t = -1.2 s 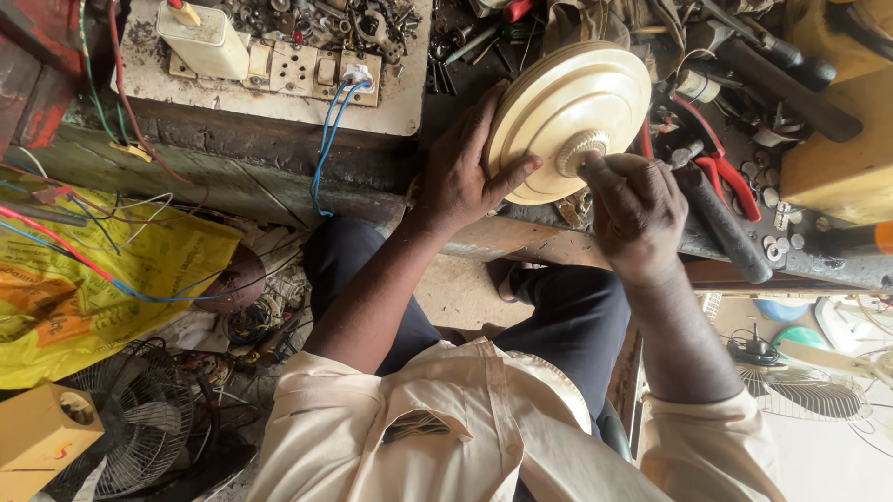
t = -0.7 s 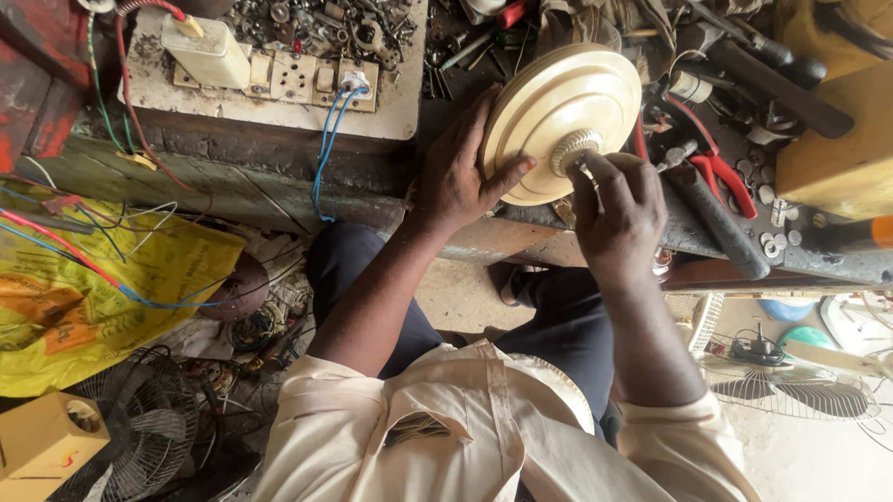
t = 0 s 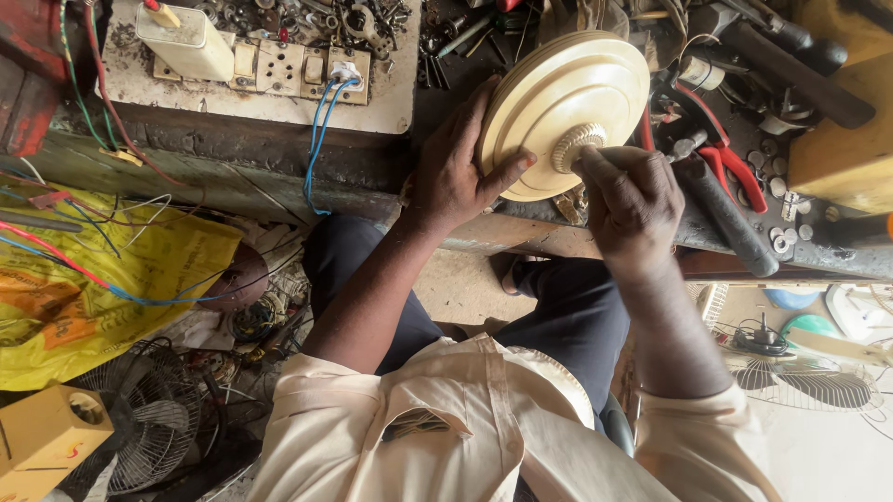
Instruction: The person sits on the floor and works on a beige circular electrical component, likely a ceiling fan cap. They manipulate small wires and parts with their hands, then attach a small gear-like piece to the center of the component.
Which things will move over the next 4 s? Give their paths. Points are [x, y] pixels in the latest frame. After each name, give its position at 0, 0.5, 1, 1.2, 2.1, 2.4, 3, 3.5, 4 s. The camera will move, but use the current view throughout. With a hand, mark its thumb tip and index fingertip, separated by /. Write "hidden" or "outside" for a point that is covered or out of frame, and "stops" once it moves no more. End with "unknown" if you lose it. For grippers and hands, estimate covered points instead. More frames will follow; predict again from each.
small green-handled screwdriver: [589, 158] [589, 159] [604, 166] [610, 169] [600, 163] [597, 160] [606, 171] [592, 157] [588, 164]
right hand: [580, 160]/[583, 150] [581, 165]/[583, 149] [596, 170]/[581, 150] [592, 168]/[582, 152] [582, 169]/[573, 154] [591, 165]/[581, 151] [581, 167]/[575, 149] [592, 172]/[576, 152] [570, 162]/[581, 155]

